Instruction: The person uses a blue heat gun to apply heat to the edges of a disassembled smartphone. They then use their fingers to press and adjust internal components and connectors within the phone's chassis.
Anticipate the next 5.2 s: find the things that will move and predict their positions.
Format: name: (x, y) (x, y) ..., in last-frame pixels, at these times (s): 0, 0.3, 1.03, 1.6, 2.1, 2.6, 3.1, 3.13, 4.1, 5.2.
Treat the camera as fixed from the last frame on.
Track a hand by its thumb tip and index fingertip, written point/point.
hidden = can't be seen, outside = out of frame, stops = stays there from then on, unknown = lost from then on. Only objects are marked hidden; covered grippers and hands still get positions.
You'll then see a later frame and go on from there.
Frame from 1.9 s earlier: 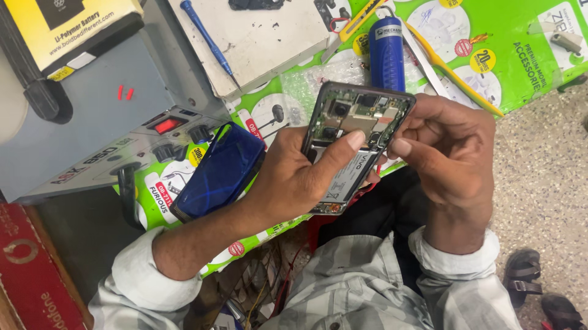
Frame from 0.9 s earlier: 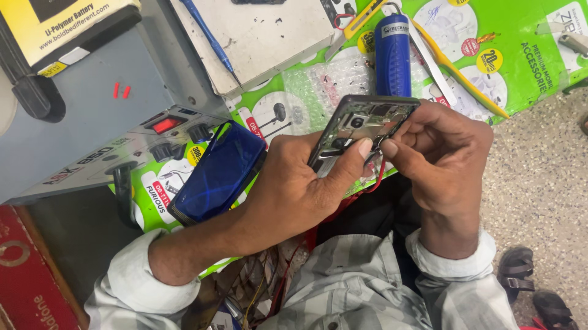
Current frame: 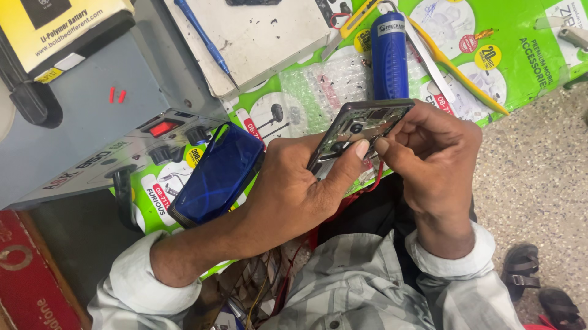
disassembled smartphone: (356, 139) (344, 148) (341, 146) (347, 138) (349, 137) (340, 138) (360, 142) (361, 142) (366, 144) (372, 146)
left hand: (366, 150)/(368, 145) (354, 146)/(366, 156) (357, 154)/(366, 145) (357, 151)/(364, 142) (356, 150)/(361, 139) (356, 148)/(367, 132) (366, 156)/(361, 154) (367, 157)/(362, 155) (362, 165)/(367, 135) (368, 168)/(366, 126)
right hand: (380, 140)/(380, 128) (384, 146)/(384, 127) (378, 155)/(381, 123) (371, 141)/(390, 106) (371, 140)/(388, 115) (409, 139)/(489, 110) (407, 153)/(516, 123) (405, 151)/(516, 120) (386, 146)/(470, 130) (389, 140)/(498, 124)

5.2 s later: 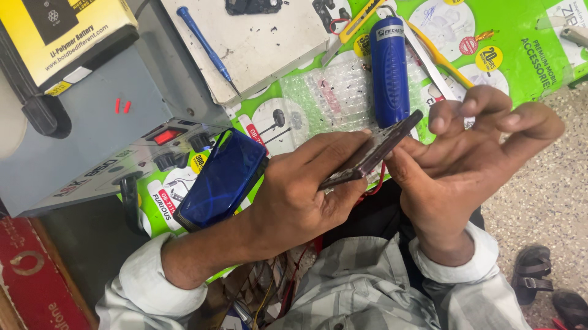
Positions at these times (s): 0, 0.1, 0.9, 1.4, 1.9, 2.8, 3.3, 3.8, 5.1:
disassembled smartphone: (371, 152) (372, 155) (377, 167) (378, 165) (378, 163) (382, 169) (325, 156) (297, 144) (292, 153)
left hand: (368, 174)/(365, 133) (371, 178)/(363, 134) (366, 190)/(361, 135) (370, 184)/(365, 138) (371, 185)/(365, 138) (370, 189)/(370, 139) (346, 152)/(354, 143) (323, 145)/(314, 138) (317, 150)/(302, 132)
right hand: (389, 146)/(497, 130) (392, 148)/(499, 135) (387, 156)/(500, 123) (390, 158)/(503, 124) (396, 152)/(504, 126) (394, 158)/(502, 123) (383, 133)/(403, 118) (355, 139)/(384, 155) (339, 145)/(340, 133)

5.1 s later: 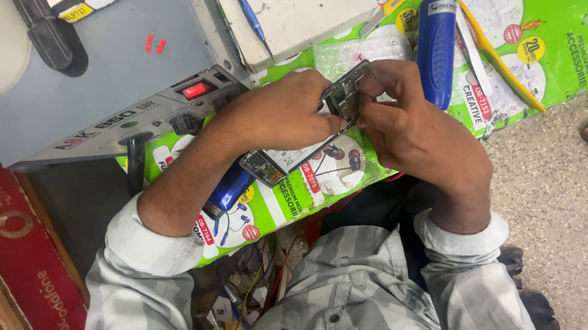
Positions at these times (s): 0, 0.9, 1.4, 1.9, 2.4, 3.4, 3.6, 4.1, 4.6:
disassembled smartphone: (309, 126) (354, 106) (380, 116) (385, 126) (388, 126) (379, 116) (383, 112) (393, 129) (395, 127)
left hand: (336, 125)/(320, 105) (376, 108)/(386, 91) (400, 134)/(412, 107) (400, 143)/(405, 115) (398, 143)/(415, 96) (401, 137)/(406, 115) (392, 137)/(400, 113) (395, 143)/(415, 96) (401, 143)/(416, 99)
right hand: (360, 121)/(368, 105) (418, 128)/(420, 94) (420, 131)/(430, 125) (417, 135)/(429, 124) (416, 129)/(425, 118) (423, 127)/(436, 115) (432, 125)/(505, 103) (409, 135)/(447, 95) (404, 123)/(442, 92)

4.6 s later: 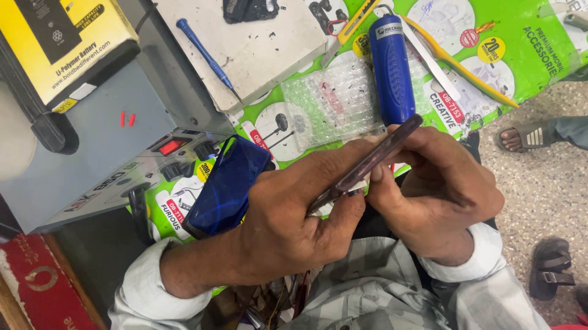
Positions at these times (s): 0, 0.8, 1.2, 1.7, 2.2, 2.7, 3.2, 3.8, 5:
disassembled smartphone: (362, 166) (355, 159) (355, 158) (343, 157) (354, 164) (361, 162) (344, 164) (358, 162) (352, 156)
left hand: (364, 184)/(365, 148) (361, 177)/(358, 146) (356, 175)/(358, 141) (356, 175)/(349, 160) (358, 181)/(363, 147) (360, 181)/(365, 142) (359, 173)/(366, 157) (362, 180)/(362, 153) (364, 170)/(366, 153)
right hand: (375, 157)/(404, 125) (372, 162)/(414, 147) (376, 149)/(401, 139) (375, 161)/(389, 151) (391, 154)/(397, 135) (388, 149)/(393, 141) (387, 156)/(390, 148) (384, 156)/(392, 144) (390, 151)/(397, 129)

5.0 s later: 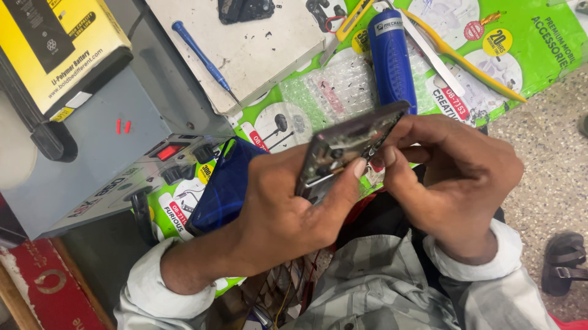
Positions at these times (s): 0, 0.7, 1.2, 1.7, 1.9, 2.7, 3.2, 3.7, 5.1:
disassembled smartphone: (347, 153) (344, 157) (345, 155) (350, 155) (353, 153) (355, 147) (344, 161) (341, 157) (352, 165)
left hand: (359, 167)/(361, 150) (359, 174)/(365, 156) (365, 171)/(371, 155) (363, 172)/(368, 157) (364, 170)/(365, 156) (361, 161)/(364, 138) (361, 167)/(370, 151) (360, 171)/(361, 146) (359, 174)/(358, 148)
right hand: (388, 147)/(395, 124) (383, 156)/(387, 142) (382, 149)/(387, 133) (380, 153)/(396, 124) (383, 143)/(392, 126) (378, 131)/(381, 125) (401, 154)/(391, 128) (379, 158)/(397, 138) (366, 149)/(393, 136)

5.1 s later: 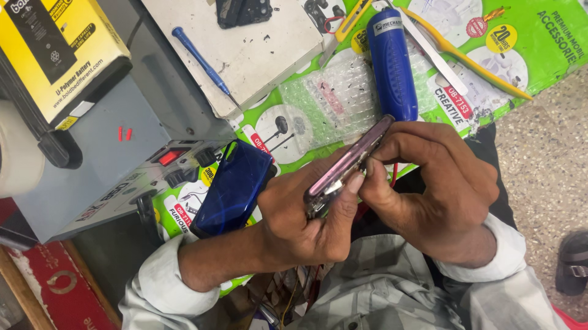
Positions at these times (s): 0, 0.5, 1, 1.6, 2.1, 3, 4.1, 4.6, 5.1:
disassembled smartphone: (347, 168) (348, 169) (342, 173) (342, 179) (330, 186) (327, 190) (331, 186) (349, 196) (347, 184)
left hand: (354, 177)/(354, 150) (354, 181)/(354, 155) (353, 187)/(362, 163) (359, 177)/(379, 153) (356, 188)/(374, 170) (355, 189)/(365, 182) (352, 185)/(362, 175) (364, 203)/(386, 176) (356, 197)/(374, 171)
right hand: (362, 151)/(389, 138) (362, 157)/(391, 142) (392, 153)/(407, 142) (395, 169)/(420, 143) (395, 182)/(405, 163) (399, 177)/(394, 171) (406, 174)/(383, 171) (451, 143)/(474, 137) (412, 196)/(408, 151)

